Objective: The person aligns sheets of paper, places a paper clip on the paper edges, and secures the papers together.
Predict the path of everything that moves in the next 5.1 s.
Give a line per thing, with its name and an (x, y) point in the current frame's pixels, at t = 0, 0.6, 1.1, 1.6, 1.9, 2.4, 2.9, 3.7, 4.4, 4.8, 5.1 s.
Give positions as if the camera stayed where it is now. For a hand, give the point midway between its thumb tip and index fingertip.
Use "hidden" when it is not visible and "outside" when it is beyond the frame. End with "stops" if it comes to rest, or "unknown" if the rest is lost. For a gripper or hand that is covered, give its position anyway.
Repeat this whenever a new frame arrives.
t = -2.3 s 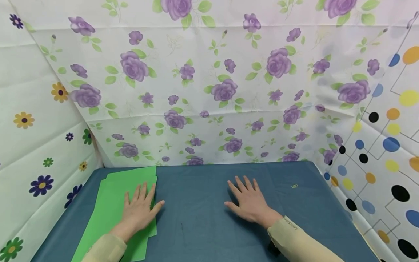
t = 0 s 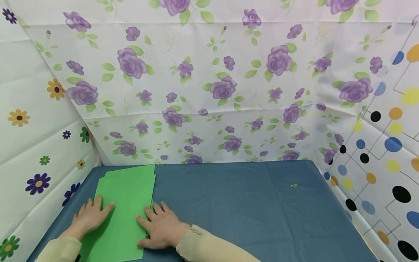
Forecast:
stack of green paper sheets: (121, 209) (121, 209) (121, 209) (123, 210) (129, 209) (142, 209) (161, 210) (190, 209) (214, 208) stops
left hand: (108, 197) (110, 198) (112, 199) (116, 198) (122, 199) (135, 200) (154, 203) unknown

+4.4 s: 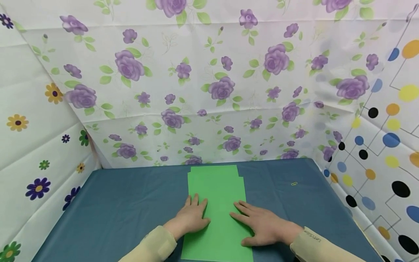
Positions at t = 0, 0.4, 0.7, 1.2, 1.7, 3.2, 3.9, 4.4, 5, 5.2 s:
left hand: (207, 207) (206, 201) (196, 190) (180, 187) (178, 191) unknown

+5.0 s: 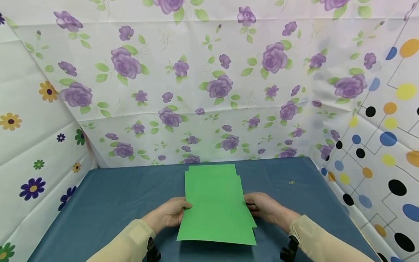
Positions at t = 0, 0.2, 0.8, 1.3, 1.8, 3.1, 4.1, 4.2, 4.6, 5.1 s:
stack of green paper sheets: (215, 202) (215, 202) (213, 207) (212, 197) (212, 184) (210, 156) (211, 160) (211, 160) (212, 162) (212, 164)
left hand: (191, 199) (191, 200) (191, 198) (189, 189) (188, 178) (187, 161) (188, 164) (188, 165) (188, 167) (189, 169)
right hand: (238, 195) (237, 195) (233, 198) (234, 190) (234, 177) (233, 159) (233, 163) (232, 164) (232, 167) (232, 170)

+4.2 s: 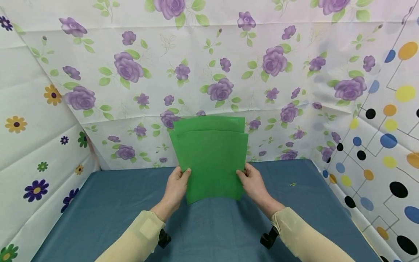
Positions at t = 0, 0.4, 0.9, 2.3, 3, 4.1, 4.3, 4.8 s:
left hand: (189, 167) (190, 169) (190, 171) (189, 167) (186, 153) (190, 157) stops
right hand: (233, 166) (233, 169) (233, 173) (235, 166) (235, 155) (234, 158) (236, 156) (234, 159)

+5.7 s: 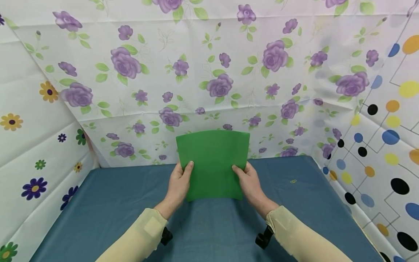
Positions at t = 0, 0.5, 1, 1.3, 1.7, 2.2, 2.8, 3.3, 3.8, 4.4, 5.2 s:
stack of green paper sheets: (213, 167) (213, 166) (214, 175) (215, 181) (216, 189) (216, 195) (216, 197) (215, 198) stops
left hand: (192, 160) (192, 162) (192, 162) (193, 168) (194, 175) (195, 180) (195, 183) stops
right hand: (230, 161) (229, 162) (230, 164) (231, 168) (231, 176) (231, 182) stops

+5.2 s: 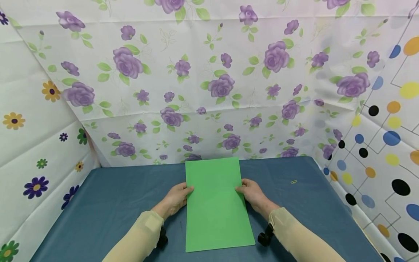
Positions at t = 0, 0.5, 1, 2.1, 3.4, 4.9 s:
small yellow paper clip: (293, 182) (293, 182) (293, 182) (293, 182) hidden (260, 179)
right hand: (232, 184) (238, 181) (255, 178) (285, 184) (279, 186) (260, 179)

